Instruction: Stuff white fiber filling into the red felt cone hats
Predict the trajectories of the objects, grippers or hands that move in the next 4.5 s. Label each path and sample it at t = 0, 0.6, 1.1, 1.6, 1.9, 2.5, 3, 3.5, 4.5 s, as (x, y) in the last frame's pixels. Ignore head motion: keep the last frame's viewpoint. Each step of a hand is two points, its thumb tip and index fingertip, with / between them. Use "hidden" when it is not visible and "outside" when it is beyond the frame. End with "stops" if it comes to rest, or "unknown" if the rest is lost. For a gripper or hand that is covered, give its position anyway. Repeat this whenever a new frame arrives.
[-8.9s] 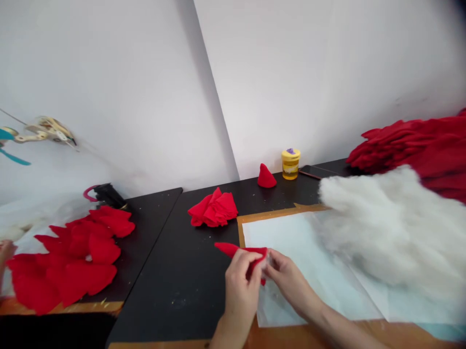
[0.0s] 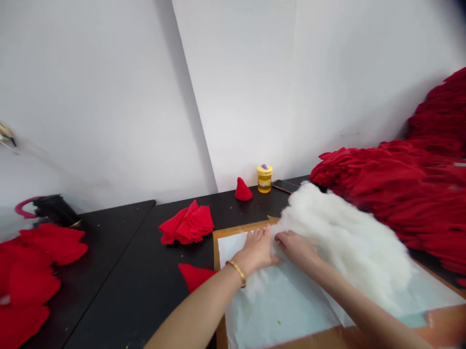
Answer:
large pile of white fiber filling: (346, 236) (363, 235) (347, 236) stops
handful of white fiber filling: (256, 271) (240, 255) (246, 254) (252, 251) (255, 255) (258, 257) (265, 262) (261, 263) (263, 268)
left hand: (283, 260)/(276, 228) (240, 223)/(236, 217) (229, 256)/(235, 255) (241, 269)/(248, 262) (235, 270)/(237, 272) (244, 282)/(236, 279) (255, 279)/(254, 272) (252, 262)/(251, 244) (246, 287)/(257, 284)
right hand: (286, 239)/(276, 242) (305, 239)/(298, 231) (261, 259)/(251, 254) (268, 263)/(258, 258) (282, 255)/(272, 252) (286, 265)/(278, 259) (237, 236)/(239, 234) (279, 274)/(270, 281) (270, 280)/(266, 241)

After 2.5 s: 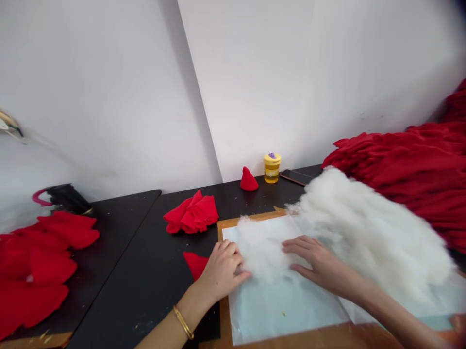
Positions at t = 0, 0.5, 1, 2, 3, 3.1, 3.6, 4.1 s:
red felt cone hat: (197, 267) (197, 267) (197, 267) (197, 267) (197, 267) (197, 267) (194, 277) (203, 274)
handful of white fiber filling: (264, 249) (270, 255) (267, 256) (269, 261) (272, 271) (272, 271) (254, 285) (265, 262)
left hand: (248, 273)/(241, 270) (259, 271)/(259, 263) (257, 255)/(256, 237) (251, 278)/(262, 276) (251, 283)/(260, 273) (253, 285)/(262, 275) (237, 294)/(243, 275) (217, 276)/(217, 270)
right hand: (293, 259)/(284, 252) (242, 227)/(244, 225) (285, 268)/(275, 275) (276, 273)/(273, 234) (284, 273)/(293, 270) (282, 282)/(280, 260) (274, 280)/(250, 275) (256, 259)/(258, 266)

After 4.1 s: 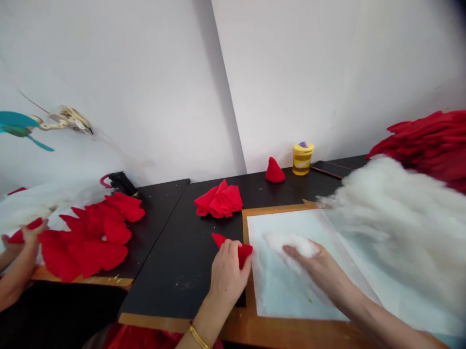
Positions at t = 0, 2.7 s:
red felt cone hat: (233, 248) (271, 245)
handful of white fiber filling: (293, 247) (286, 285)
left hand: (243, 255)/(243, 250) (275, 243)/(264, 229)
right hand: (284, 243)/(285, 250) (280, 259)/(271, 244)

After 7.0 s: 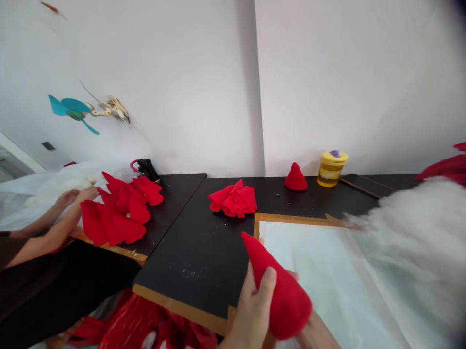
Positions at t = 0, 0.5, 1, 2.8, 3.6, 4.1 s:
red felt cone hat: (279, 286) (269, 270) hidden (288, 287) (272, 268) (268, 278)
handful of white fiber filling: hidden (285, 307) (282, 280) outside (302, 323) (309, 307)

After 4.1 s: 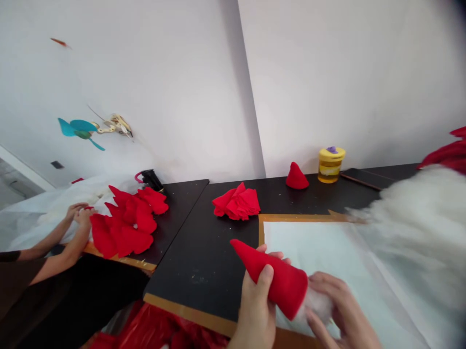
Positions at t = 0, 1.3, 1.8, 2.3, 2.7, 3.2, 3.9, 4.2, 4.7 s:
red felt cone hat: (275, 277) (248, 254) (255, 265) (252, 263) (252, 269) (275, 276) (269, 260) (262, 257) (250, 258)
handful of white fiber filling: (317, 303) (271, 276) (286, 286) (276, 277) (278, 305) (296, 320) (291, 283) (289, 270) (287, 284)
left hand: (264, 263)/(261, 249) (260, 248)/(258, 244) (271, 263)/(266, 253) (260, 257)/(270, 257) (268, 275)/(272, 259) (297, 296)/(288, 271) (285, 266)/(286, 252) (279, 259)/(287, 253) (268, 256)/(271, 256)
right hand: (306, 305)/(304, 290) (301, 289)/(297, 269) (285, 283)/(281, 285) (296, 276)/(285, 273) (277, 306)/(263, 295) (290, 263)/(286, 268) (290, 275)/(286, 281) (290, 283)/(282, 269) (303, 296)/(313, 317)

